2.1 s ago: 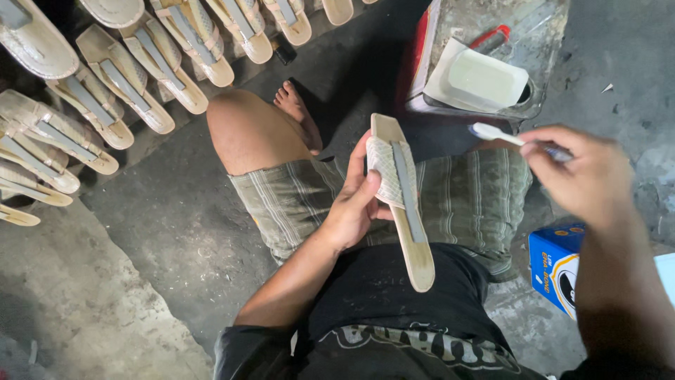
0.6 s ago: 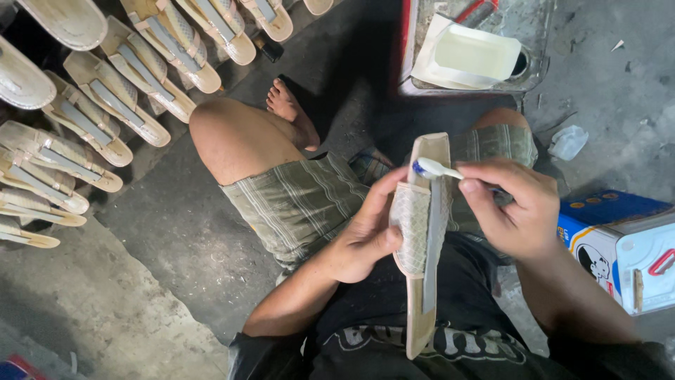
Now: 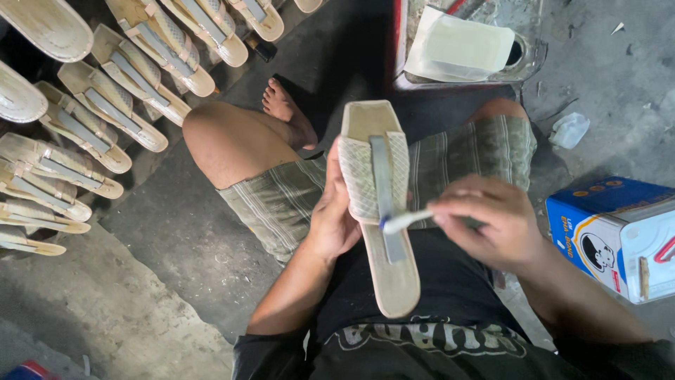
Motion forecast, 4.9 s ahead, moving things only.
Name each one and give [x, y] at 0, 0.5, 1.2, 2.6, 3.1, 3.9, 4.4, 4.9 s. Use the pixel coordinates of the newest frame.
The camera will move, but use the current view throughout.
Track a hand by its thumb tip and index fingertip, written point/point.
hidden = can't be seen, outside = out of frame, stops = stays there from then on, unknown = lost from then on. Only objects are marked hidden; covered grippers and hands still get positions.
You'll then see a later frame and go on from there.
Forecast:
white and blue toothbrush: [432, 213] [493, 32] [445, 197] [459, 216] [467, 246] [578, 169] [512, 34] [473, 181]
beige woven-strap sandal: [381, 206] [388, 198] [405, 215] [398, 213] [385, 198] [426, 154] [356, 161] [376, 206]
left hand: [343, 186]/[352, 137] [354, 181]/[352, 136] [389, 214]/[366, 142] [388, 214]/[352, 143] [363, 188]/[337, 136] [409, 180]/[372, 131] [387, 192]/[341, 142] [399, 202]/[361, 203]
right hand: [439, 215]/[435, 204] [491, 42]/[487, 38] [451, 195]/[443, 183] [463, 217]/[459, 209] [467, 243]/[467, 233] [535, 176]/[538, 160] [500, 47]/[497, 41] [478, 184]/[468, 168]

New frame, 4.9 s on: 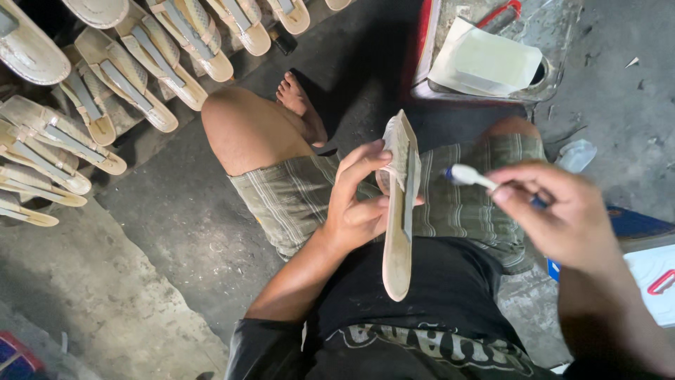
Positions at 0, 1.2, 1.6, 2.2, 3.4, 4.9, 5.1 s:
white and blue toothbrush: [498, 188] [461, 238] [486, 148] [483, 168] [520, 50] [458, 205] [446, 230]
beige woven-strap sandal: [401, 201] [414, 189] [435, 188] [429, 205] [402, 172] [425, 168] [414, 158]
left hand: [421, 200]/[389, 195] [420, 195]/[405, 166] [425, 230]/[430, 170] [420, 226]/[428, 161] [376, 166]/[398, 154] [403, 179]/[416, 170] [392, 169]/[408, 159]
right hand: [502, 192]/[494, 175] [465, 238]/[466, 228] [487, 160]/[492, 145] [483, 171]/[490, 161] [525, 60]/[525, 55] [460, 204]/[463, 196] [449, 228]/[452, 220]

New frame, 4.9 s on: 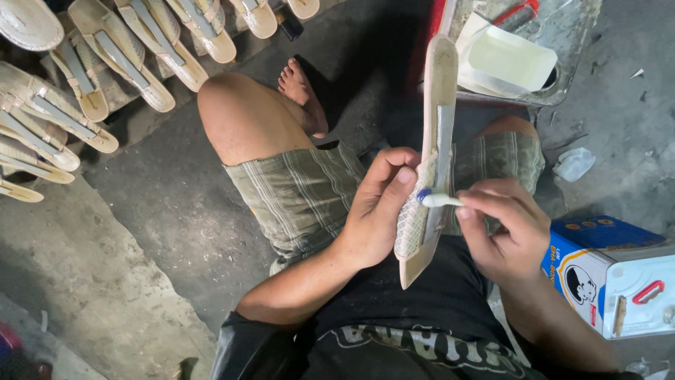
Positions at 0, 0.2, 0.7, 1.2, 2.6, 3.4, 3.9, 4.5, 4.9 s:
white and blue toothbrush: [462, 203] [448, 227] [454, 231] [452, 225] [454, 245] [452, 245] [431, 233] outside outside
beige woven-strap sandal: [431, 164] [421, 153] [416, 152] [434, 151] [443, 153] [417, 159] [406, 196] outside outside
left hand: [408, 174]/[421, 165] [398, 163]/[414, 154] [387, 155]/[409, 162] [403, 157]/[420, 176] [411, 165]/[429, 181] [388, 156]/[414, 167] [385, 127]/[425, 167] [375, 30]/[381, 54] [374, 19]/[381, 44]
right hand: [463, 201]/[468, 194] [451, 226]/[455, 218] [459, 230]/[458, 218] [457, 221]/[461, 216] [457, 238]/[464, 233] [453, 247]/[461, 222] [441, 219]/[442, 198] outside outside

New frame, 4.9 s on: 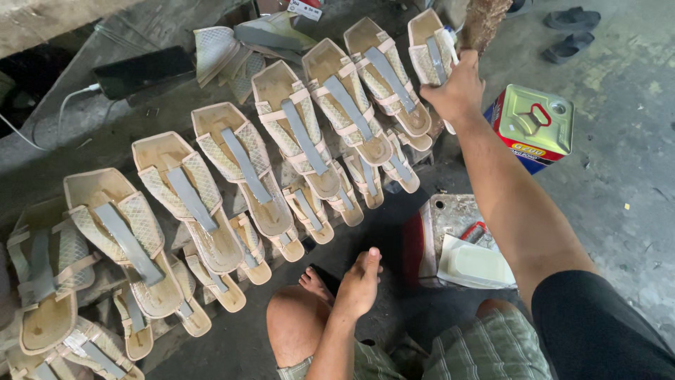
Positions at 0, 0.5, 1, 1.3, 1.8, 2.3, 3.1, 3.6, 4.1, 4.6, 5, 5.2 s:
white and blue toothbrush: [516, 55] outside [588, 202] [586, 311] [519, 307] [517, 271] outside outside outside outside outside outside
beige woven-strap sandal: hidden hidden hidden [450, 272] outside [410, 366] [439, 357] [444, 363] [446, 363] outside outside outside
left hand: [373, 250]/[378, 258] [376, 252]/[377, 262] [376, 252]/[371, 258] [386, 359]/[351, 265] [382, 376]/[374, 327] outside/[376, 338] outside outside outside outside outside outside
right hand: [425, 87]/[461, 55] [525, 20]/outside unknown

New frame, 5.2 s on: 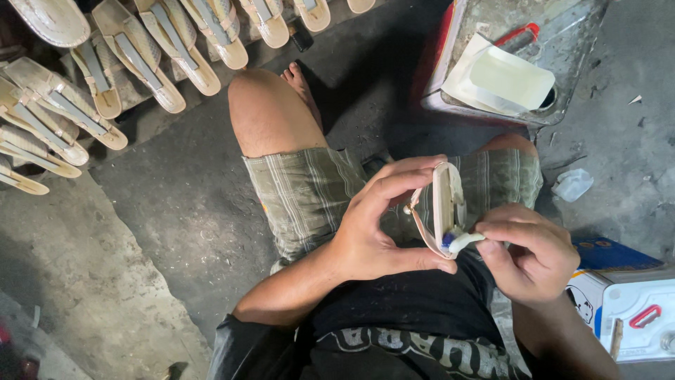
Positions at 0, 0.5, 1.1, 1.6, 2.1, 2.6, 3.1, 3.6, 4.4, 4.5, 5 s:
white and blue toothbrush: [479, 236] [489, 221] [509, 212] [476, 194] [448, 268] [525, 75] [539, 149] [463, 211] [529, 73] [537, 82] [468, 204]
beige woven-strap sandal: [441, 209] [451, 230] [445, 237] [423, 222] [390, 227] [397, 206] [404, 191] [428, 217] [419, 222] [416, 222] [431, 225]
left hand: [446, 270]/[427, 180] [438, 279]/[442, 178] [435, 276]/[441, 172] [387, 198]/[420, 143] [349, 185]/[389, 157] [366, 175]/[386, 144] [376, 169]/[378, 122] [414, 211]/[406, 141] [391, 185]/[405, 159] [387, 184]/[398, 156] [411, 208]/[415, 161]
right hand: [483, 235]/[490, 224] [495, 219]/[500, 211] [514, 211]/[517, 203] [492, 201]/[494, 188] [467, 266]/[462, 253] [527, 82]/[526, 77] [541, 160]/[539, 145] [468, 210]/[470, 200] [525, 82]/[525, 78] [538, 87]/[538, 82] [478, 205]/[476, 191]

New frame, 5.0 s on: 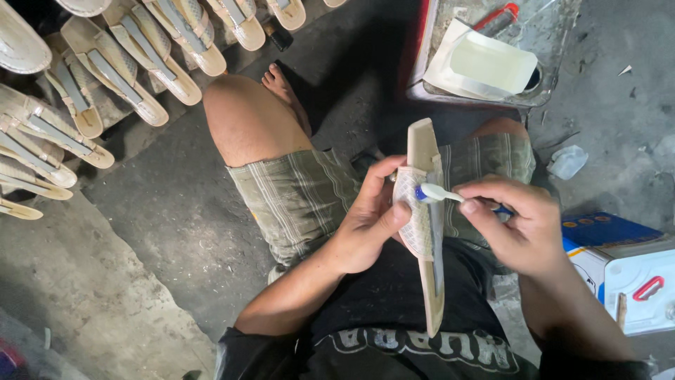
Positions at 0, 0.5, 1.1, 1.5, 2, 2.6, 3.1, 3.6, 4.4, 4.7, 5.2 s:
white and blue toothbrush: [462, 198] [474, 204] [477, 209] [476, 212] [477, 239] [481, 264] [487, 252] [487, 254] [614, 240] [613, 163] [529, 78]
beige woven-strap sandal: [424, 224] [430, 235] [434, 242] [436, 245] [431, 232] [422, 222] [424, 224] [423, 223] [465, 164] [436, 156] [381, 164]
left hand: [402, 207]/[404, 158] [414, 224]/[416, 174] [414, 227]/[417, 174] [416, 227]/[417, 178] [409, 215]/[405, 167] [394, 198]/[392, 154] [400, 202]/[393, 156] [399, 197]/[392, 154] [432, 194]/[428, 141] [434, 200]/[405, 132] [409, 204]/[366, 138]
right hand: [472, 199]/[470, 185] [482, 207]/[481, 195] [483, 210]/[487, 198] [480, 213]/[484, 204] [481, 234]/[490, 226] [483, 257]/[487, 245] [492, 249]/[497, 242] [494, 254]/[500, 244] [531, 212]/[551, 215] [564, 166]/[570, 159] [525, 84]/[521, 75]

